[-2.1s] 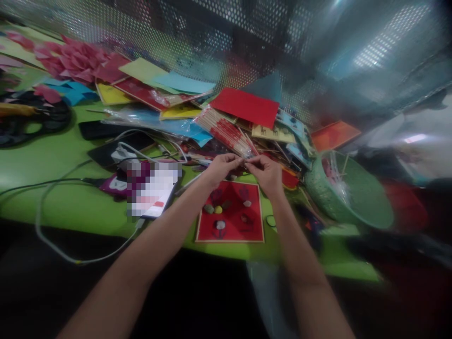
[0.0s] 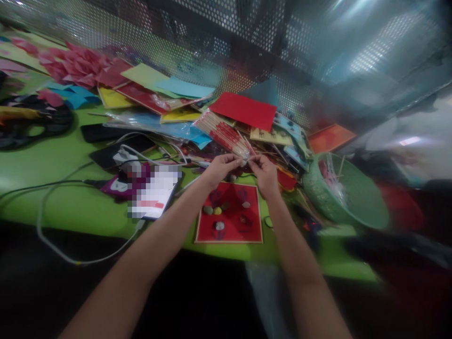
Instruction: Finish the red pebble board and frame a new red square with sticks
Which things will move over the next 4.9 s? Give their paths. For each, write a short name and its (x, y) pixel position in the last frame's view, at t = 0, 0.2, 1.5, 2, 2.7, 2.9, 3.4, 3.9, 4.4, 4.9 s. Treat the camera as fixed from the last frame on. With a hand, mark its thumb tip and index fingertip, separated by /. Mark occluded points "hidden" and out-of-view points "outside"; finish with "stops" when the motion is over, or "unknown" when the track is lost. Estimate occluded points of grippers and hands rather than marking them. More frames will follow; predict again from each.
left hand: (248, 161)/(243, 164) (246, 161)/(243, 164) (224, 164)/(227, 164) (224, 155)/(225, 159) (228, 166)/(229, 164) (227, 167)/(230, 164) (231, 164)/(233, 165) (242, 165)/(241, 164) stops
right hand: (248, 161)/(249, 162) (248, 160)/(249, 162) (244, 166)/(240, 163) (247, 162)/(247, 165) (244, 166)/(239, 165) (238, 170)/(236, 167) (241, 166)/(242, 164) (245, 162)/(244, 162) stops

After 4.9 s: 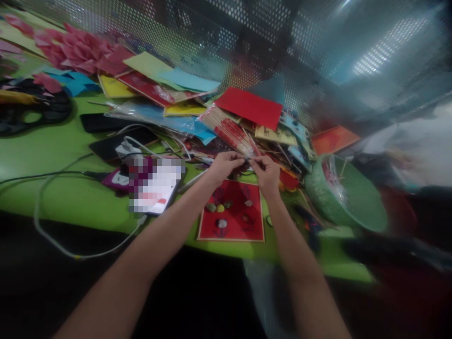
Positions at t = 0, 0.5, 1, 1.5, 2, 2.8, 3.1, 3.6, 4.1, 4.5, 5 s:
right hand: (250, 161)/(250, 161) (252, 159)/(251, 159) (249, 162)/(250, 170) (251, 161)/(250, 170) (251, 161)/(248, 169) (253, 162)/(254, 172) (251, 160)/(250, 169) stops

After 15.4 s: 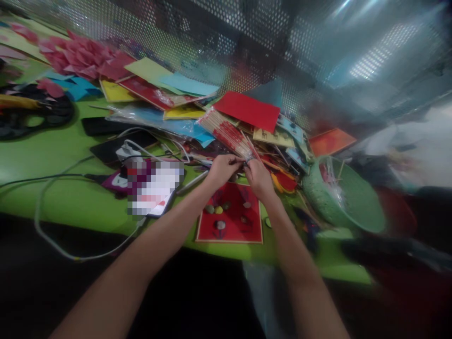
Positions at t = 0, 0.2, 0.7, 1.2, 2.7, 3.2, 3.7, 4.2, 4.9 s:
left hand: (243, 165)/(246, 162) (246, 165)/(246, 163) (244, 164)/(246, 161) (246, 164)/(242, 165) (245, 149)/(242, 140) (234, 148)/(235, 150) (238, 153)/(239, 155) (233, 176)/(237, 174) (204, 242)/(208, 238)
right hand: (244, 166)/(245, 171) (245, 166)/(246, 171) (245, 165)/(247, 171) (247, 165)/(250, 170) (321, 261)/(316, 270) (242, 174)/(244, 183) (292, 224)/(285, 226) (333, 305)/(329, 292) (245, 234)/(244, 234)

